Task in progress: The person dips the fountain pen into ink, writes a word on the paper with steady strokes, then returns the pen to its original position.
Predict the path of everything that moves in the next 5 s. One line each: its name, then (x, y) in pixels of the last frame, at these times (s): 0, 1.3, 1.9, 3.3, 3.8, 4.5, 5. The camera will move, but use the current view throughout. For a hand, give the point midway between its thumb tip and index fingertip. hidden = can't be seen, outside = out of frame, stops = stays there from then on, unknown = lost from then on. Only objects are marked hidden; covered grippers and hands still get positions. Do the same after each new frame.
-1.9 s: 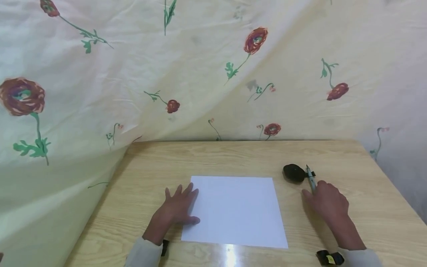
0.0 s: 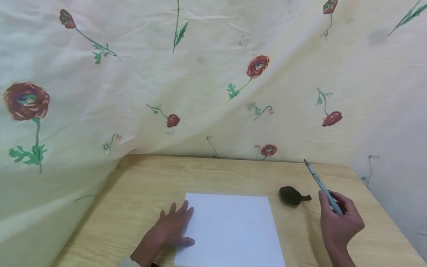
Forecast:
grey-green fountain pen: (324, 188) (317, 191) (319, 195) (323, 202) (323, 206) (323, 211) (325, 212)
right hand: (333, 191) (327, 193) (327, 192) (320, 187) (314, 189) stops

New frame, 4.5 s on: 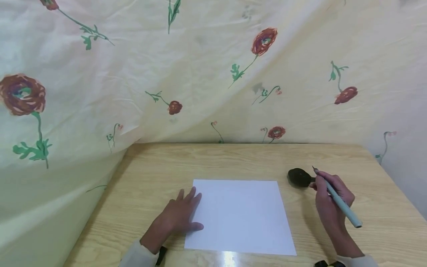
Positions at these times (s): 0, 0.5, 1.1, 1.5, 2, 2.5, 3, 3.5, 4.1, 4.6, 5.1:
grey-green fountain pen: (336, 197) (338, 198) (333, 197) (329, 186) (320, 180) (322, 181) (326, 184) (321, 185) (291, 183) (262, 183) (233, 184)
right hand: (325, 173) (326, 175) (321, 176) (316, 172) (308, 177) (309, 176) (313, 175) (306, 173) (276, 171) (249, 174) (223, 182)

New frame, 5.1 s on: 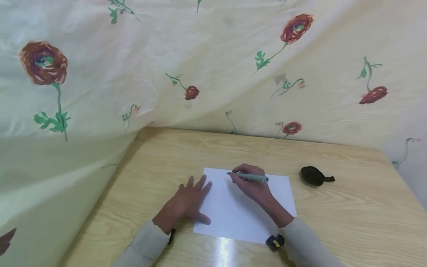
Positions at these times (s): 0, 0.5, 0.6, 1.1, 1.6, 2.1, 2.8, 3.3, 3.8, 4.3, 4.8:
grey-green fountain pen: (248, 177) (241, 178) (241, 178) (240, 178) (241, 178) (243, 177) (248, 178) (251, 179) (260, 181) (267, 181) (283, 183)
right hand: (238, 174) (233, 179) (233, 180) (232, 180) (233, 179) (235, 179) (240, 180) (243, 181) (251, 183) (258, 183) (271, 185)

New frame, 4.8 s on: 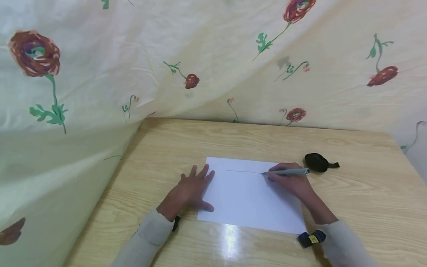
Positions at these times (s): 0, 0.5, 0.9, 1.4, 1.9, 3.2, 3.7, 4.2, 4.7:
grey-green fountain pen: (286, 172) (288, 173) (288, 173) (291, 172) (268, 164) (261, 165) stops
right hand: (274, 174) (277, 174) (277, 174) (278, 171) (256, 162) (254, 165) stops

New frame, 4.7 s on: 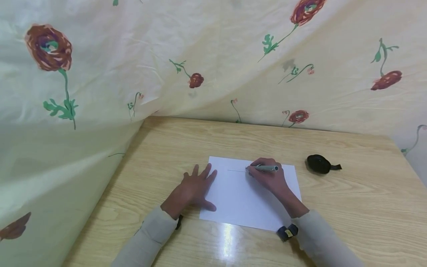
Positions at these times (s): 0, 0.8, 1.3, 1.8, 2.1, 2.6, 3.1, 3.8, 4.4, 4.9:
grey-green fountain pen: (262, 168) (261, 172) (260, 174) (258, 178) (258, 180) (257, 184) (252, 190) (245, 200) (241, 203) (255, 187)
right hand: (256, 168) (255, 171) (254, 173) (253, 177) (252, 178) (251, 181) (246, 187) (238, 197) (235, 200) (247, 180)

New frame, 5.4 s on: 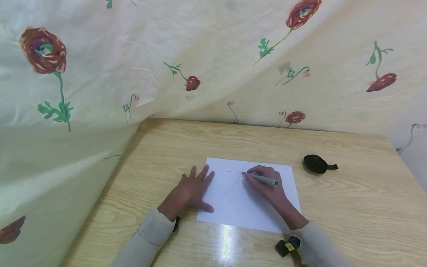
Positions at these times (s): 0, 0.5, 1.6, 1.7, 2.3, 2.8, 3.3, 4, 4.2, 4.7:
grey-green fountain pen: (260, 178) (259, 176) (261, 180) (261, 181) (264, 187) (267, 192) (273, 200) (283, 210) (286, 213) (286, 213)
right hand: (253, 175) (253, 174) (254, 177) (254, 178) (256, 183) (258, 188) (262, 195) (269, 202) (272, 205) (272, 206)

